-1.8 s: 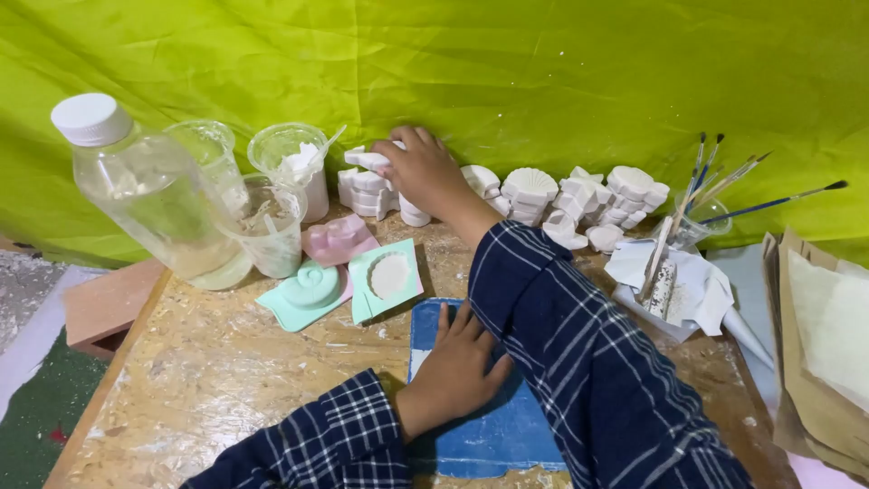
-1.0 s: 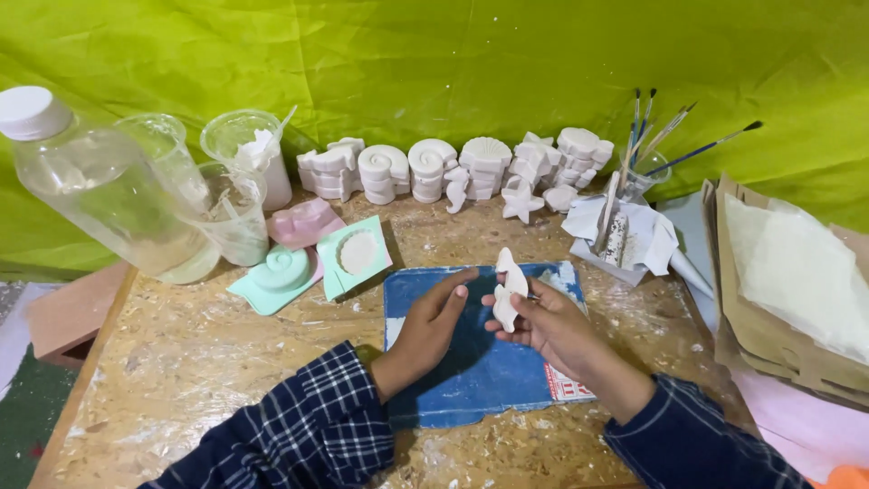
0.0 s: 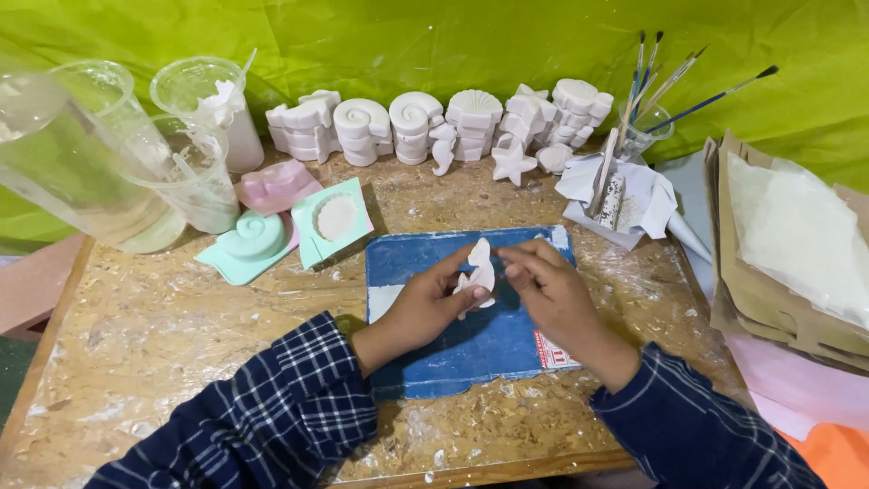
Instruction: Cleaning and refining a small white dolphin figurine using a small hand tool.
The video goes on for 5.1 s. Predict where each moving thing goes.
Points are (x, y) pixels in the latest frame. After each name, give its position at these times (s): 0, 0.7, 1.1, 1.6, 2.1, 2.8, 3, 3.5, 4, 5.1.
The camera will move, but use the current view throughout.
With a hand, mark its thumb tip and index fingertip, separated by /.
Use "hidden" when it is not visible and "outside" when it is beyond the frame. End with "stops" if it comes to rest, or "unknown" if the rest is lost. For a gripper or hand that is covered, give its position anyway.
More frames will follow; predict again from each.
white dolphin figurine: (479, 274) (433, 234) (416, 221) (419, 218) (458, 256) (450, 279) stops
white folded paper tray: (615, 200) (618, 200) (579, 250) (469, 306) (482, 315) stops
thin sanding stick: (603, 170) (603, 170) (601, 225) (463, 283) (487, 278) (523, 269) (485, 294) stops
left hand: (483, 290)/(478, 245) (437, 237)/(430, 208) (420, 223)/(412, 192) (426, 224)/(411, 187) (468, 291)/(450, 225) (453, 305)/(449, 242) (454, 307)/(438, 238) (456, 314)/(438, 240) stops
right hand: (509, 266)/(496, 248) (578, 211)/(594, 221) (532, 247)/(542, 249) (482, 307)/(475, 295) (473, 281)/(463, 276) (535, 282)/(526, 257) (510, 306)/(491, 287) (515, 305)/(491, 289) (514, 306)/(487, 291) (509, 310)/(485, 290)

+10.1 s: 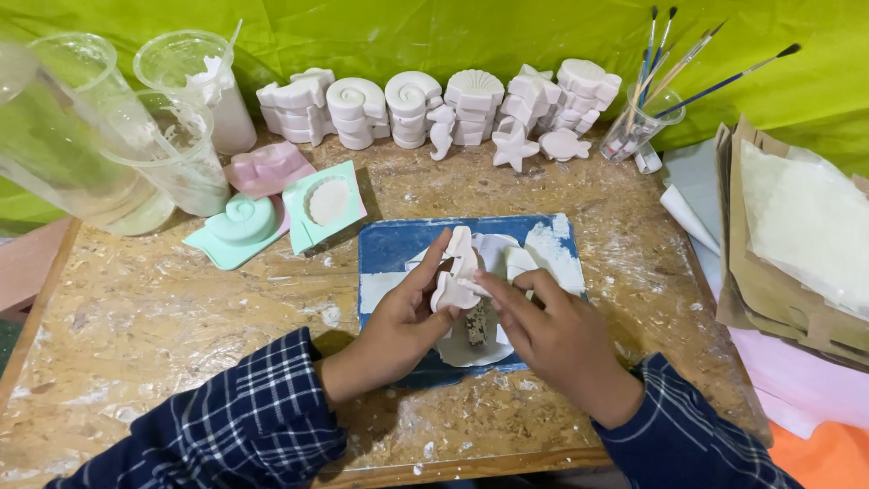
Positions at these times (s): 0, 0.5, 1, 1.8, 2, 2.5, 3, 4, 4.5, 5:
thin sanding stick: (481, 289) (482, 291) (494, 277) (488, 287) (490, 284) (498, 275) (488, 287) (496, 278) (487, 293) (492, 289)
right hand: (501, 304)/(477, 274) (504, 301)/(485, 279) (513, 287)/(497, 263) (506, 293)/(493, 276) (508, 290)/(494, 276) (512, 284)/(503, 269) (508, 292)/(495, 279) (510, 291)/(502, 271) (502, 301)/(492, 281) (506, 303)/(494, 277)

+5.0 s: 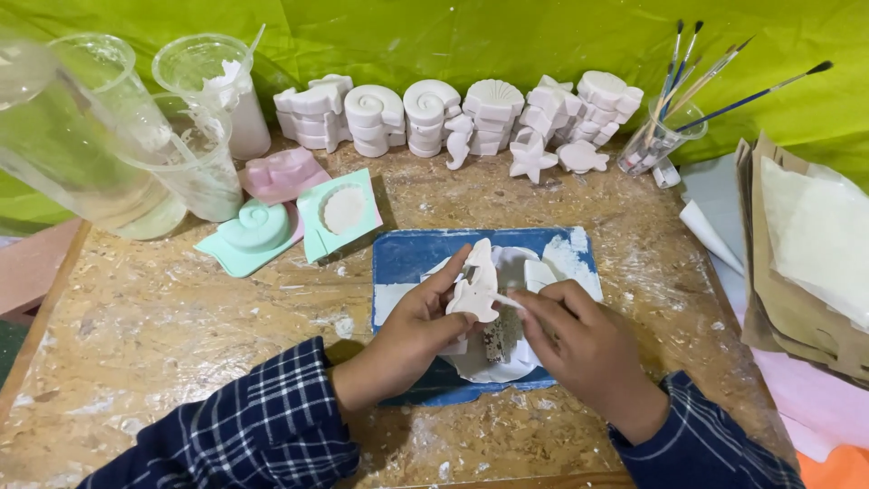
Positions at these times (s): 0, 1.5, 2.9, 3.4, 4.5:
white dolphin figurine: (477, 284) (476, 285) (476, 286) (478, 288) (484, 301)
thin sanding stick: (512, 302) (502, 309) (517, 297) (517, 298) (522, 287)
left hand: (471, 316)/(467, 243) (472, 316)/(469, 243) (472, 319)/(467, 249) (475, 322)/(473, 251) (480, 333)/(484, 259)
right hand: (526, 316)/(515, 289) (518, 322)/(508, 300) (532, 305)/(518, 289) (534, 303)/(521, 293) (535, 297)/(522, 282)

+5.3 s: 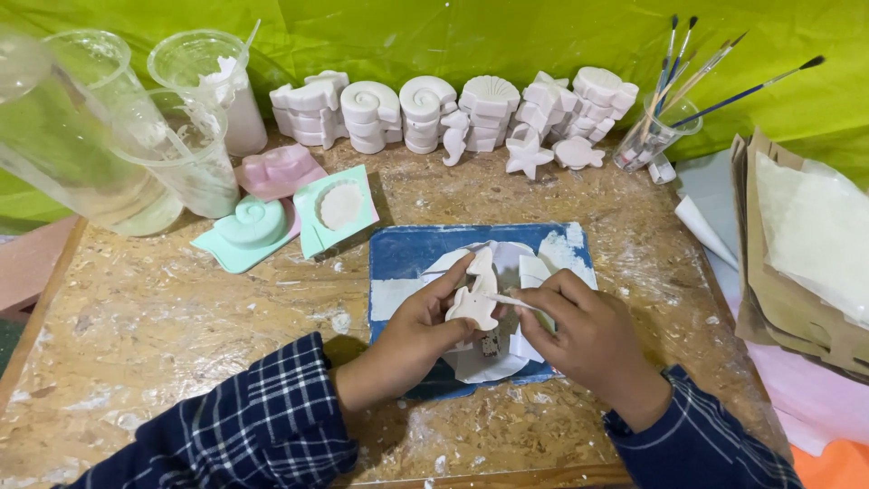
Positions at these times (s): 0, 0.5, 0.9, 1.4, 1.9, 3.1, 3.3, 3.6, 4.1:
thin sanding stick: (511, 300) (512, 303) (507, 307) (509, 296) (508, 299) (516, 293) (516, 290) (515, 290) (523, 283)
left hand: (474, 324)/(473, 256) (471, 322)/(464, 252) (473, 319)/(465, 246) (469, 318)/(464, 245) (470, 318)/(463, 246) (474, 323)/(466, 249) (480, 326)/(476, 247) (475, 326)/(473, 248) (489, 342)/(493, 260)
right hand: (525, 304)/(517, 298) (522, 310)/(517, 301) (518, 311)/(514, 305) (524, 303)/(516, 295) (521, 305)/(512, 296) (528, 302)/(518, 292) (533, 300)/(521, 290) (531, 300)/(522, 289) (537, 293)/(525, 277)

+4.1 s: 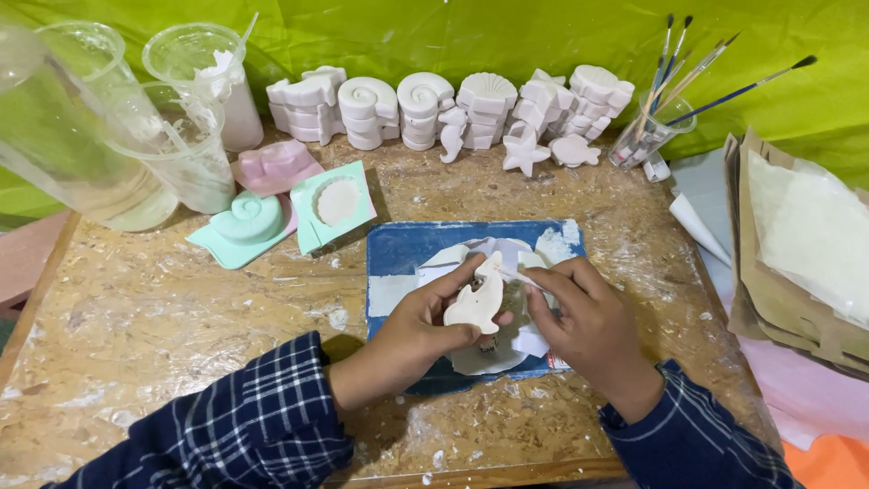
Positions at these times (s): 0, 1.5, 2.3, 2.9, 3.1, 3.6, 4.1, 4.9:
white dolphin figurine: (478, 299) (482, 302) (477, 300) (476, 295) (475, 295) (470, 286) stops
thin sanding stick: (521, 278) (523, 277) (509, 287) (515, 286) (514, 288) (505, 306) (509, 295) (503, 302)
left hand: (488, 336)/(491, 255) (483, 340)/(487, 259) (479, 338)/(480, 257) (477, 332)/(478, 251) (475, 328)/(477, 246) (476, 327)/(467, 238) (473, 323)/(464, 235) (473, 321)/(459, 232)
right hand: (535, 288)/(523, 272) (534, 287)/(526, 273) (529, 298)/(516, 288) (531, 296)/(517, 283) (527, 297)/(518, 286) (518, 317)/(513, 297) (523, 304)/(517, 288) (516, 312)/(512, 297)

